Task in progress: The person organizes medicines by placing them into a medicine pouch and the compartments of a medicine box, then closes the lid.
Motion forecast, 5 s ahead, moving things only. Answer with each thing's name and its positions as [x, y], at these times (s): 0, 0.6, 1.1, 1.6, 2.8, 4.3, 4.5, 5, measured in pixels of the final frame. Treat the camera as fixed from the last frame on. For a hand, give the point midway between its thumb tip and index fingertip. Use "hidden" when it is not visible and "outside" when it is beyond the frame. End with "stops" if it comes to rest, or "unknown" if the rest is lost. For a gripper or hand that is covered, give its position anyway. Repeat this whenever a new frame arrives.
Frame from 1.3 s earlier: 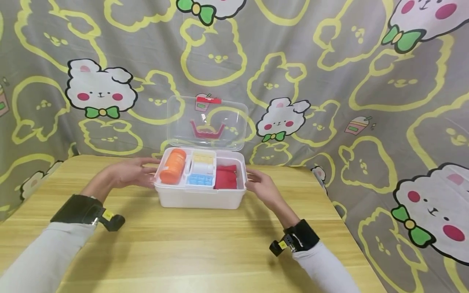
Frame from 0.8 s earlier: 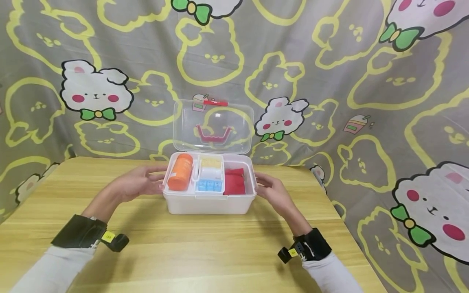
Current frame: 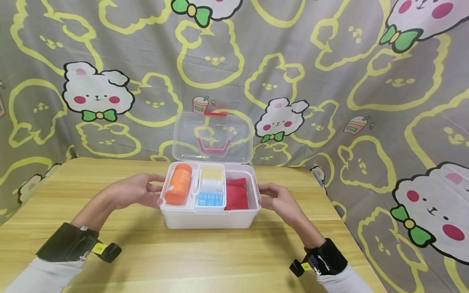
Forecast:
left hand: [166, 192] [163, 184] [168, 144] [172, 140] [169, 112] [173, 135] [174, 135] [177, 156]
right hand: [258, 195] [260, 191] [261, 159] [250, 143] [256, 130] [219, 154] [219, 164] [217, 196]

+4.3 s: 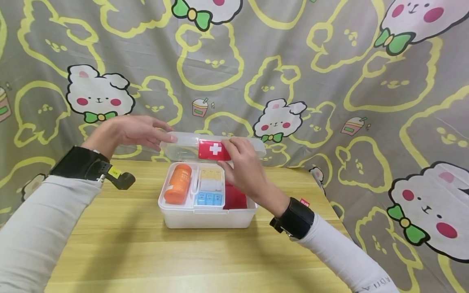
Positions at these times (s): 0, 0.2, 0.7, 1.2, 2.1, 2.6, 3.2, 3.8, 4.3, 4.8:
white first aid box with clear lid: [210, 192] [210, 192] [210, 192] [210, 188] [211, 182] stops
left hand: [173, 136] [174, 135] [178, 156] [176, 159] [178, 155] [183, 155] [196, 181] [199, 190] stops
right hand: [218, 154] [219, 164] [217, 196] [215, 208] [216, 205] [215, 205] [223, 189] stops

